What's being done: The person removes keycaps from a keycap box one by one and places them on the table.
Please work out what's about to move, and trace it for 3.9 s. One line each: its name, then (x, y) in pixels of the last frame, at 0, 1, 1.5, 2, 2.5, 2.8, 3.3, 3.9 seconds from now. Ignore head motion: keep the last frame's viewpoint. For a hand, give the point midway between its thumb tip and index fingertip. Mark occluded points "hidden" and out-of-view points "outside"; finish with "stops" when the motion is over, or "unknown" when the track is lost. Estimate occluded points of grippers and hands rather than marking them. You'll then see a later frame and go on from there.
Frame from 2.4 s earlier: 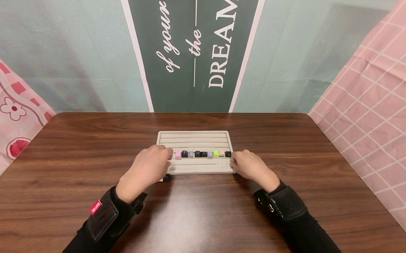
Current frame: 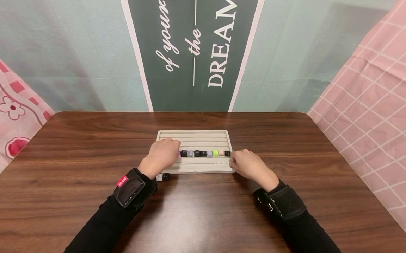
pink keycap: (179, 155) (178, 161) (178, 165) (176, 171) (176, 177) (176, 180) (176, 180) hidden
left hand: (180, 153) (179, 159) (179, 166) (176, 170) (176, 177) (176, 180) stops

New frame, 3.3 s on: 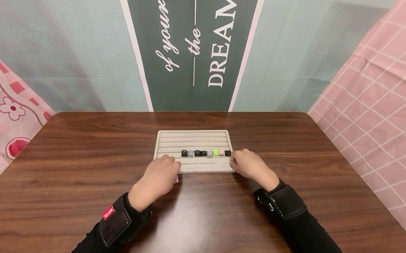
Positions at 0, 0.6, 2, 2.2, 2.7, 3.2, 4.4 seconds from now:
left hand: (177, 178) (179, 179) (179, 177) (179, 176) (178, 176) (175, 177) (168, 167)

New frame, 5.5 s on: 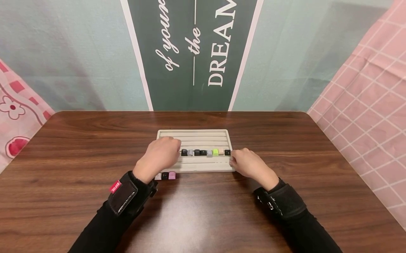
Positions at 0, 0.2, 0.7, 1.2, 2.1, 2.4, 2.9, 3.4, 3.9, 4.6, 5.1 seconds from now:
black keycap: (184, 153) (184, 153) (184, 153) (184, 153) (186, 153) (186, 154) (184, 153) (184, 156) (183, 162) (181, 170) (182, 175)
left hand: (177, 155) (180, 154) (185, 153) (185, 150) (185, 151) (185, 152) (182, 154) (183, 157) (183, 163) (182, 173) (185, 175)

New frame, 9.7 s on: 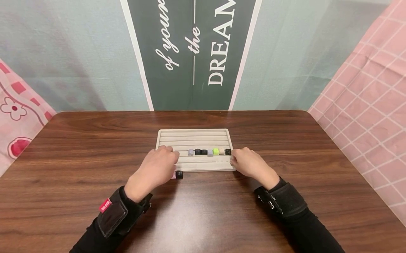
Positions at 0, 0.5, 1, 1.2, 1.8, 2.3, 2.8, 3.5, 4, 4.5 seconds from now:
left hand: (176, 166) (178, 163) (183, 160) (185, 158) (192, 152) stops

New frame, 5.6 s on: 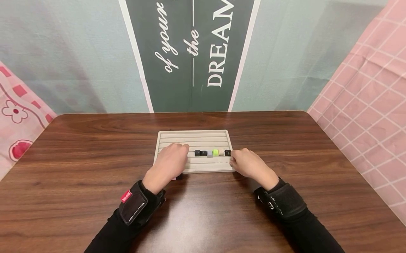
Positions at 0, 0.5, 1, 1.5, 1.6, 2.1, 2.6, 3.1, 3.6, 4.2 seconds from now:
translucent gray keycap: hidden hidden (188, 171) (189, 179) (189, 179) (188, 181) (188, 181) (186, 178) (188, 179) hidden
left hand: (186, 158) (188, 164) (190, 171) (192, 177) (192, 178) (191, 180) (191, 179) (190, 175) (192, 179) (192, 179)

